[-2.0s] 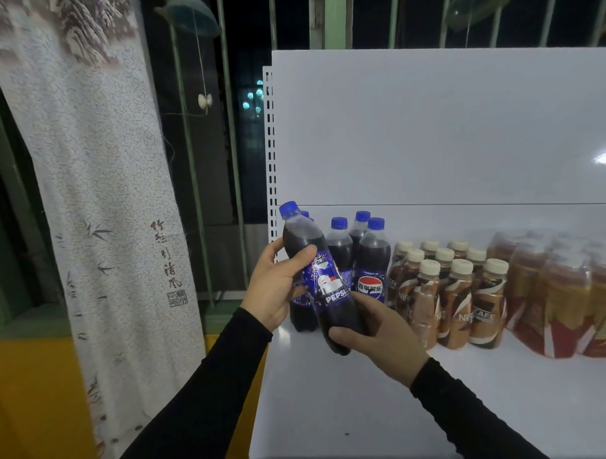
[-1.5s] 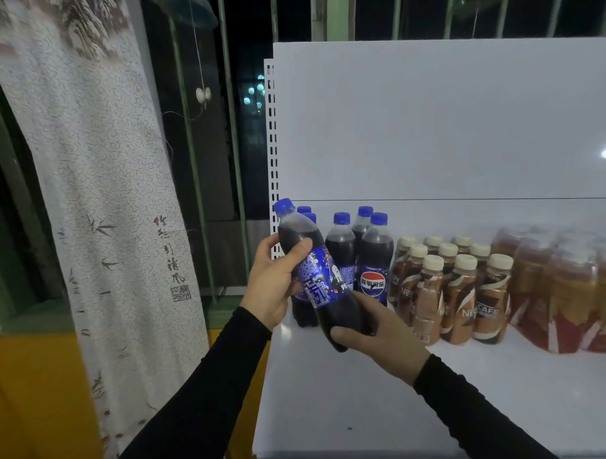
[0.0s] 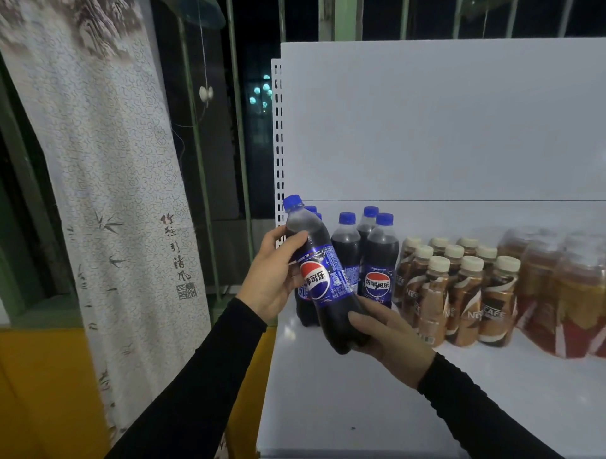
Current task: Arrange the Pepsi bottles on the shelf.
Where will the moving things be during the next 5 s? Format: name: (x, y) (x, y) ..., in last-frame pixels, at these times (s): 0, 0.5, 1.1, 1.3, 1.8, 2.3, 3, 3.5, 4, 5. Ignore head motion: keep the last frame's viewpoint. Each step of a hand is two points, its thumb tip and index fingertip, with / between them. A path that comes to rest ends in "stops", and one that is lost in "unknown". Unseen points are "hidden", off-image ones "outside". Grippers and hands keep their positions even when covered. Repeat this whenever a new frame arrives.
Pepsi bottle with blue cap: (321, 274) (318, 268) (289, 256) (278, 260) (283, 268) (272, 264) (314, 277) (331, 290) (332, 288) (339, 154)
left hand: (302, 234)/(296, 227) (303, 230)/(294, 226) (312, 262)/(263, 218) (283, 244)/(256, 231) (271, 246)/(279, 257) (281, 252)/(252, 231) (314, 282)/(306, 234) (331, 300)/(331, 248) (335, 217)/(334, 208) (342, 94)/(336, 96)
right hand: (346, 320)/(335, 299) (329, 322)/(336, 287) (304, 305)/(313, 265) (288, 321)/(309, 253) (281, 296)/(299, 245) (282, 308)/(295, 263) (314, 329)/(324, 286) (323, 334)/(331, 290) (327, 338)/(330, 298) (344, 226)/(361, 208)

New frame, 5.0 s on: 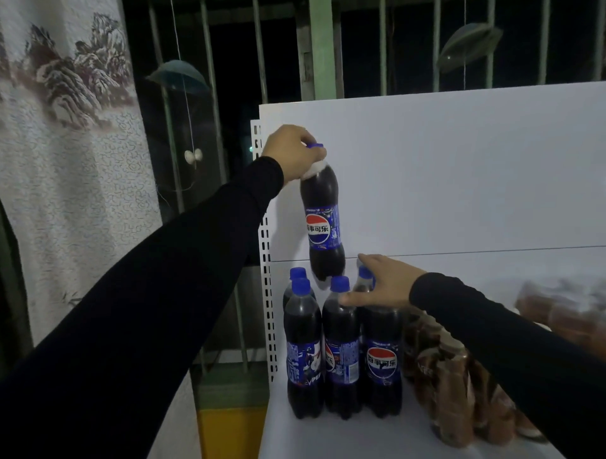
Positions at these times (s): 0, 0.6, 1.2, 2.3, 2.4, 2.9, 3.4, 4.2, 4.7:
Pepsi bottle with blue cap: (322, 216) (328, 278) (328, 286) stops
Pepsi bottle with blue cap: (363, 282) (363, 282) (363, 282) (361, 274) (358, 263) (341, 185) (340, 228) (341, 362) (328, 374)
left hand: (323, 151)/(317, 152) (338, 255)/(333, 249) (337, 272)/(335, 267) (362, 240)/(360, 233) (357, 220)/(358, 215) (321, 117)/(320, 113) (332, 141)/(333, 141) (326, 330)/(323, 305) (321, 348)/(298, 321)
right hand: (335, 297)/(355, 267) (335, 301)/(363, 288) (337, 298)/(366, 286) (375, 311)/(374, 268) (376, 309)/(374, 268) (372, 278)/(384, 243) (335, 297)/(348, 248) (359, 443)/(341, 396) outside/(354, 391)

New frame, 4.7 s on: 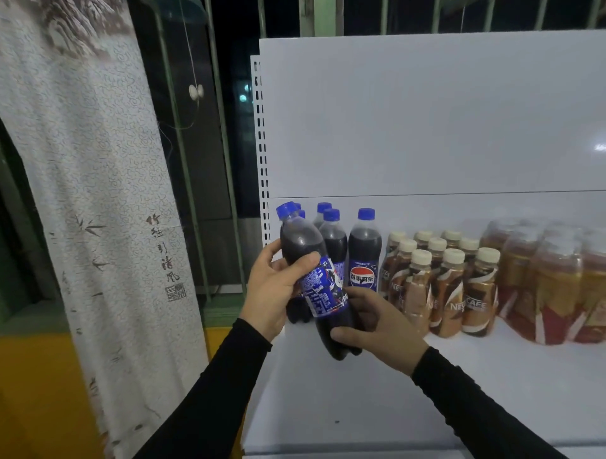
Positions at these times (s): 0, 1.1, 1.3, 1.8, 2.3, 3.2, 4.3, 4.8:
Pepsi bottle with blue cap: (318, 281) (315, 291) (314, 292) (312, 289) (309, 288) (315, 293) (311, 284) (322, 282)
left hand: (314, 256)/(295, 239) (301, 260)/(294, 250) (299, 262)/(290, 251) (298, 260)/(289, 248) (295, 255)/(280, 247) (298, 252)/(289, 236) (297, 247)/(277, 234) (298, 238)/(293, 227)
right hand: (336, 335)/(338, 291) (335, 333)/(330, 307) (338, 328)/(327, 310) (327, 331)/(331, 301) (320, 337)/(330, 292) (330, 332)/(331, 305) (321, 332)/(331, 292) (352, 321)/(338, 300)

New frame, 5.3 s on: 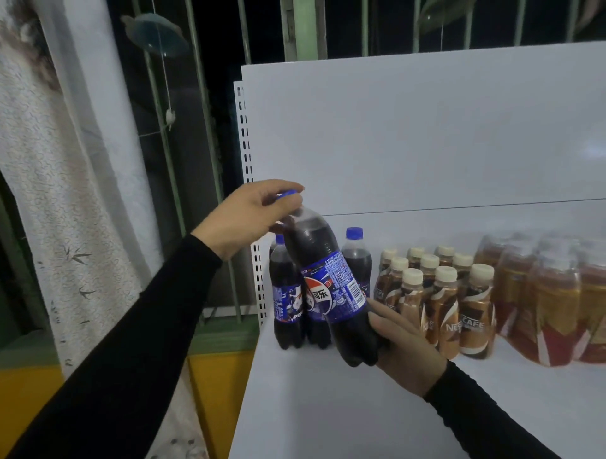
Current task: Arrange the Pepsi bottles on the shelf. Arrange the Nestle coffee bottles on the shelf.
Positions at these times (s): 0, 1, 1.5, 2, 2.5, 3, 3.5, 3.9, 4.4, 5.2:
Pepsi bottle with blue cap: (328, 279) (336, 151) (342, 222) (338, 236) (338, 236) (344, 237) stops
Pepsi bottle with blue cap: (357, 266) (357, 266) (357, 266) (357, 266) (357, 266) (357, 266) (358, 287) (357, 288) (360, 279) (360, 279)
brown Nescafe coffee bottle: (411, 305) (411, 305) (411, 305) (411, 305) (411, 305) (411, 305) (411, 305) (411, 305) (411, 305) (417, 316)
left hand: (298, 197)/(306, 191) (349, 78)/(341, 79) (353, 178)/(348, 174) (350, 229)/(348, 223) (348, 227)/(349, 221) (346, 207)/(347, 211) (361, 240)/(355, 228) (360, 239)/(355, 225) (353, 217)/(350, 200) (431, 307)/(409, 303)
right hand: (367, 331)/(340, 300) (374, 268)/(382, 242) (373, 273)/(382, 248) (373, 273)/(380, 249) (372, 274)/(379, 252) (373, 274)/(379, 251) (373, 273)/(378, 250) (374, 270)/(378, 250) (383, 251)/(385, 226) (489, 339)/(480, 307)

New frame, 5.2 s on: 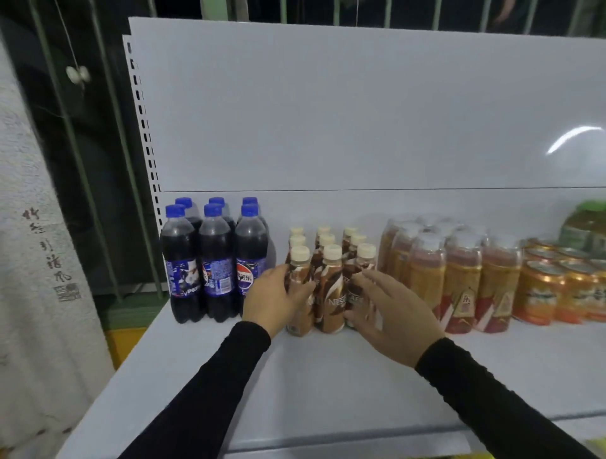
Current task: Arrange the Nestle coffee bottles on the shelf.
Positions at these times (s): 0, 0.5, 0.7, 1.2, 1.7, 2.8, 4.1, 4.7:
brown Nescafe coffee bottle: (300, 291) (294, 298) (296, 302) (295, 309) (292, 298) (290, 297) (291, 288) (279, 286)
left hand: (314, 282)/(298, 278) (302, 292)/(296, 283) (304, 288)/(295, 285) (290, 287)/(294, 287) (272, 283)/(272, 270) (274, 282)/(280, 278) (280, 269)/(277, 258) (275, 276)/(275, 261)
right hand: (348, 311)/(356, 282) (332, 334)/(335, 310) (300, 349)/(305, 309) (301, 330)/(301, 306) (305, 327)/(314, 299) (303, 340)/(312, 303) (303, 322)/(303, 292) (277, 333)/(288, 269)

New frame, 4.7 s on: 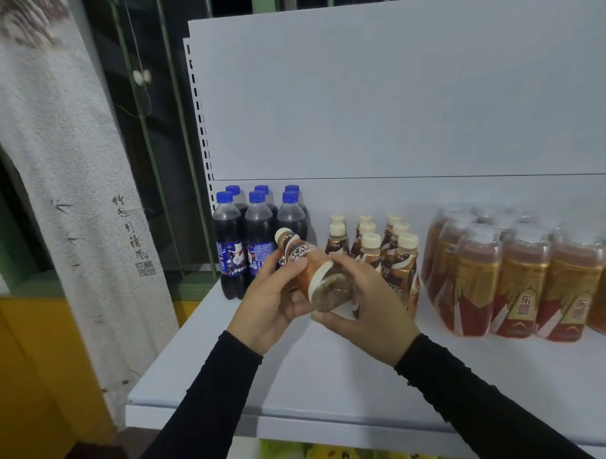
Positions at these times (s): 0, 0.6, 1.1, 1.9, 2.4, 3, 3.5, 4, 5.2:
brown Nescafe coffee bottle: (313, 271) (318, 279) (327, 274) (322, 292) (326, 286) (336, 277) (337, 277) (336, 284) (336, 284)
brown Nescafe coffee bottle: (369, 258) (369, 258) (369, 258) (369, 258) (369, 258) (369, 258) (369, 258) (369, 258) (361, 282)
left hand: (309, 260)/(311, 247) (303, 260)/(316, 274) (328, 282)/(312, 241) (327, 296)/(325, 255) (331, 267)/(324, 235) (340, 257)/(335, 232) (344, 259)/(335, 230) (368, 236)/(357, 214) (351, 238)/(342, 226)
right hand: (309, 314)/(322, 255) (309, 309)/(321, 257) (323, 306)/(325, 273) (316, 322)/(324, 279) (342, 335)/(353, 291) (372, 365)/(381, 326) (376, 364)/(380, 327) (371, 364)/(380, 327) (373, 324)/(380, 300)

